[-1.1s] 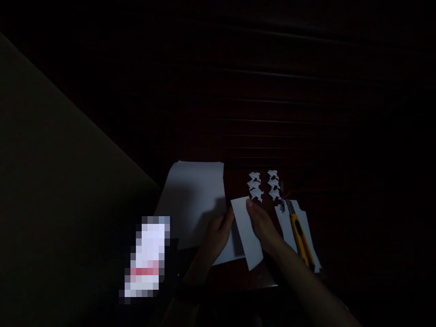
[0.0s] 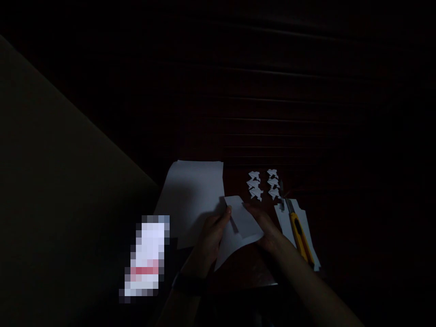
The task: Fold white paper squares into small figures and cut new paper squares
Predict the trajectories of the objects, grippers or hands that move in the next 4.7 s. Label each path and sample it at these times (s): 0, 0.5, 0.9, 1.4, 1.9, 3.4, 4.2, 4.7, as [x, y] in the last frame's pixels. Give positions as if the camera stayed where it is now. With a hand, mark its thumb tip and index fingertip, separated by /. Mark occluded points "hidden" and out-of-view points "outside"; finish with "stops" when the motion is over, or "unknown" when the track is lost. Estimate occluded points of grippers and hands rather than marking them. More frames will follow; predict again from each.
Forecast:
folded white paper sheet: [238, 230] [240, 232] [240, 234] [238, 235] [235, 231] [242, 231] [239, 243] [239, 243]
left hand: [231, 210]/[238, 213] [245, 232]/[244, 218] [245, 229]/[245, 217] [245, 226]/[246, 215] [235, 210]/[240, 213] [243, 224]/[242, 232] [243, 223]/[245, 225] [241, 221]/[245, 218]
right hand: [245, 205]/[238, 210] [248, 201]/[236, 208] [248, 202]/[238, 212] [245, 204]/[235, 216] [243, 205]/[235, 208] [255, 209]/[251, 211] [249, 207]/[247, 212] [247, 210]/[251, 220]

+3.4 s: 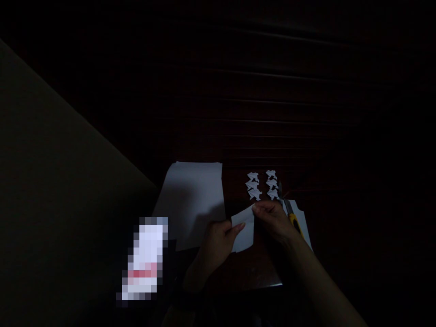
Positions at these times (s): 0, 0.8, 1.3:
folded white paper sheet: [242, 232] [239, 243] [238, 243]
left hand: [242, 224]/[242, 233] [243, 224]/[245, 226] [241, 222]/[244, 219]
right hand: [254, 209]/[250, 211] [249, 208]/[247, 213] [247, 211]/[250, 221]

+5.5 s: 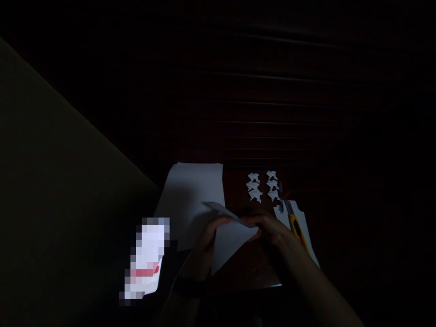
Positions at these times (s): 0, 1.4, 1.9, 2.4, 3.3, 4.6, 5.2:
right hand: [244, 222]/[241, 223] [243, 216]/[241, 221] [244, 219]/[242, 225] [243, 220]/[244, 229] [245, 225]/[248, 234] [247, 236]/[252, 243] [245, 225]/[247, 234]

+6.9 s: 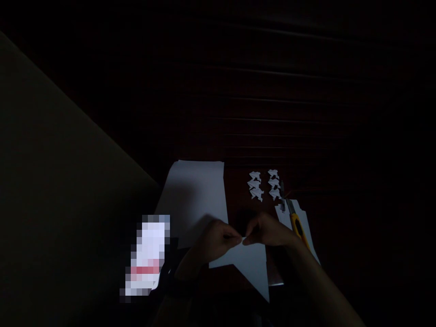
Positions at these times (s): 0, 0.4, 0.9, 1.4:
folded white paper sheet: [247, 258] [248, 255] [250, 246] [232, 232]
left hand: [241, 240]/[244, 246] [237, 237]/[240, 242] [231, 231]/[231, 234] [233, 216]/[229, 213]
right hand: [245, 246]/[246, 242] [247, 243]/[250, 240] [252, 235]/[255, 233] [244, 223]/[247, 224]

